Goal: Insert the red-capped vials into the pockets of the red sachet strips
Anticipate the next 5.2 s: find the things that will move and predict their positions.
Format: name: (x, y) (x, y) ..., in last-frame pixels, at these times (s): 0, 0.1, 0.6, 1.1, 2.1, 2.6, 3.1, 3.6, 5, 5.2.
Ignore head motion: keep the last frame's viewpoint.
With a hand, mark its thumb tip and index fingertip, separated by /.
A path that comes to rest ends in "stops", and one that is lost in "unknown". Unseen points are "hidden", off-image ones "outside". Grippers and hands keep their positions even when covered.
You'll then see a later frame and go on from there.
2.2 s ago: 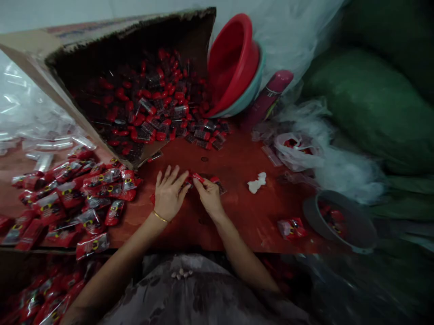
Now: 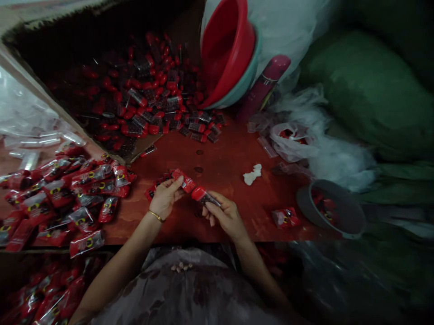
red printed sachet sleeve: (183, 181) (183, 180) (188, 185) (181, 178) (190, 167) (192, 168) (195, 172) (201, 171) (219, 195) (219, 195)
red-capped clear vial: (206, 197) (206, 194) (206, 194) (193, 187) (196, 183) (198, 185) (200, 186) (208, 185) (220, 196) (220, 196)
left hand: (185, 177)/(182, 180) (184, 176)/(182, 180) (188, 179)/(185, 182) (194, 183)/(191, 185) (193, 182)/(198, 183) (195, 184)/(198, 187) (200, 184)/(203, 186) (207, 185)/(208, 192) (214, 200)/(218, 194) (213, 200)/(217, 195)
right hand: (207, 203)/(201, 195) (214, 202)/(207, 189) (208, 205)/(200, 193) (198, 199)/(193, 186) (196, 194)/(193, 198) (199, 196)/(198, 198) (201, 197)/(198, 202) (209, 194)/(207, 200) (218, 199)/(216, 197) (218, 200)/(215, 196)

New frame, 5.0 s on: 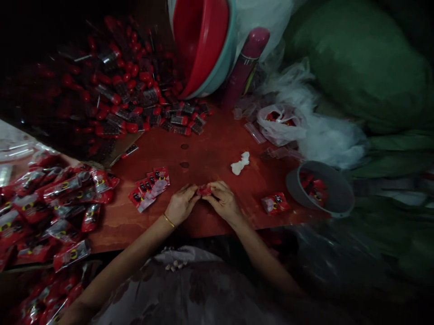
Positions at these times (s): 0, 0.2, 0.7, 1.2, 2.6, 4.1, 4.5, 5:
red printed sachet sleeve: (203, 190) (204, 190) (197, 178) (196, 181) (193, 182) (201, 192) (200, 196) (193, 198)
red-capped clear vial: (205, 191) (205, 191) (198, 185) (195, 194) (191, 192) (201, 193) (200, 196) (192, 199)
left hand: (199, 196)/(203, 188) (198, 196)/(203, 190) (198, 191)/(200, 189) (196, 190)/(198, 195) (197, 197)/(195, 196) (197, 200)/(198, 192) (195, 199)/(197, 192) (187, 209)/(191, 200)

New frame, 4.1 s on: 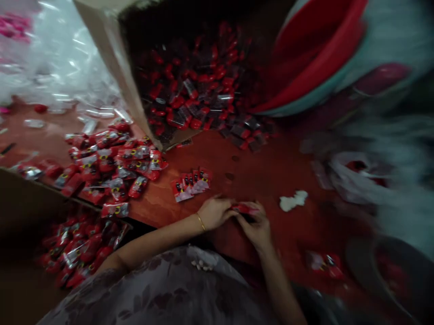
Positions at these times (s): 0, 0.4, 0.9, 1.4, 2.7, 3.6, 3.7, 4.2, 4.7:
red-capped clear vial: (244, 209) (241, 212) (234, 211) hidden hidden hidden hidden hidden hidden
bunch of sleeved vials: (108, 168) (108, 168) (108, 168) (108, 168) (65, 168) outside outside stops
small bunch of sleeved vials: hidden hidden hidden hidden hidden (84, 149) (84, 149) (89, 152) (65, 199)
left hand: (238, 214)/(240, 207) (233, 212)/(237, 206) (231, 220)/(236, 212) (78, 228)/(77, 224) (71, 220)/(77, 221) (47, 201)/(49, 204) (34, 208)/(37, 212) (84, 141)/(83, 140) (59, 194)/(63, 193)
right hand: (236, 214)/(237, 208) (239, 212)/(236, 206) (246, 216)/(246, 202) (159, 201)/(152, 165) (105, 164)/(109, 148) (56, 238)/(58, 218) (48, 244)/(51, 227) (95, 139)/(109, 130) (59, 216)/(71, 190)

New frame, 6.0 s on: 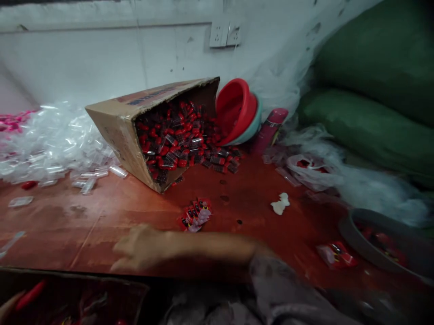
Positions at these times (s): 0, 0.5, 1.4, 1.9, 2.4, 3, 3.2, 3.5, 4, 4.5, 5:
stack of red sachet sleeves: (195, 215) (195, 215) (195, 215) (187, 215) (184, 218) (185, 220) (185, 220) (185, 220) (185, 218) (189, 214) (195, 207)
right hand: (109, 276)/(118, 260) (144, 152)/(144, 138) (191, 170)/(185, 151) (208, 183)/(207, 168) (280, 204)/(282, 200) (278, 233)/(277, 226) (278, 233)/(276, 228) (277, 233)/(274, 229) (271, 232)/(268, 228) (227, 226)/(222, 225) (203, 205)/(201, 215)

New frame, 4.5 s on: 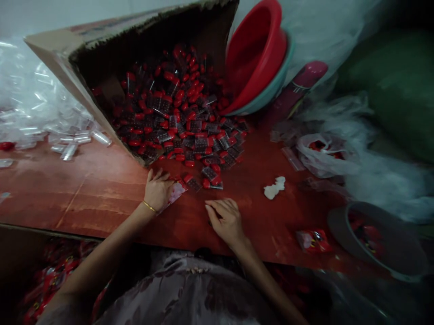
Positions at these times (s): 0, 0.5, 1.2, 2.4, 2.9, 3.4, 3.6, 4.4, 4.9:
red printed sachet sleeve: hidden (183, 182) (177, 186) (171, 187) (183, 192) (188, 184) (188, 183) (193, 179) (194, 183)
red-capped clear vial: (193, 183) (193, 183) (193, 183) (202, 194) (199, 203) (202, 199) (199, 196) (202, 195) (203, 197)
left hand: (175, 185)/(177, 183) (176, 186)/(175, 176) (177, 191)/(177, 193) (170, 179)/(168, 186) (182, 187)/(182, 189) (194, 197)/(190, 191) (190, 192)/(190, 192) (194, 190)/(193, 192) (192, 182)/(191, 185)
right hand: (209, 206)/(205, 204) (185, 184)/(183, 193) (182, 192)/(180, 203) (205, 196)/(202, 200) (204, 204)/(205, 213) (204, 201)/(203, 210) (204, 200)/(203, 210) (204, 198)/(198, 204) (208, 200)/(200, 202)

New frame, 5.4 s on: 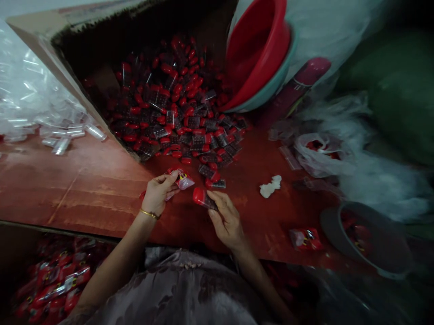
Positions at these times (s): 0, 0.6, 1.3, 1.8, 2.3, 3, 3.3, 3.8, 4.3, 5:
red printed sachet sleeve: (182, 180) (182, 184) (182, 180) (171, 181) (183, 178) (174, 181) (187, 180) (192, 177) (220, 192) (222, 199)
red-capped clear vial: (204, 199) (196, 195) (198, 194) (191, 195) (199, 194) (194, 197) (201, 199) (204, 193) (221, 195) (223, 200)
left hand: (180, 172)/(176, 179) (188, 183)/(184, 179) (190, 189)/(183, 184) (189, 181)/(189, 178) (198, 186)/(205, 186) (191, 182)/(199, 183) (208, 195)/(212, 194) (200, 192)/(200, 203) (214, 204)/(219, 195) (208, 205)/(213, 198)
right hand: (212, 210)/(207, 192) (202, 206)/(200, 188) (200, 200)/(200, 182) (194, 202)/(192, 196) (201, 200)/(196, 207) (197, 204)/(193, 209) (201, 204)/(194, 209) (205, 200)/(199, 205) (217, 205)/(217, 194) (218, 206)/(214, 203)

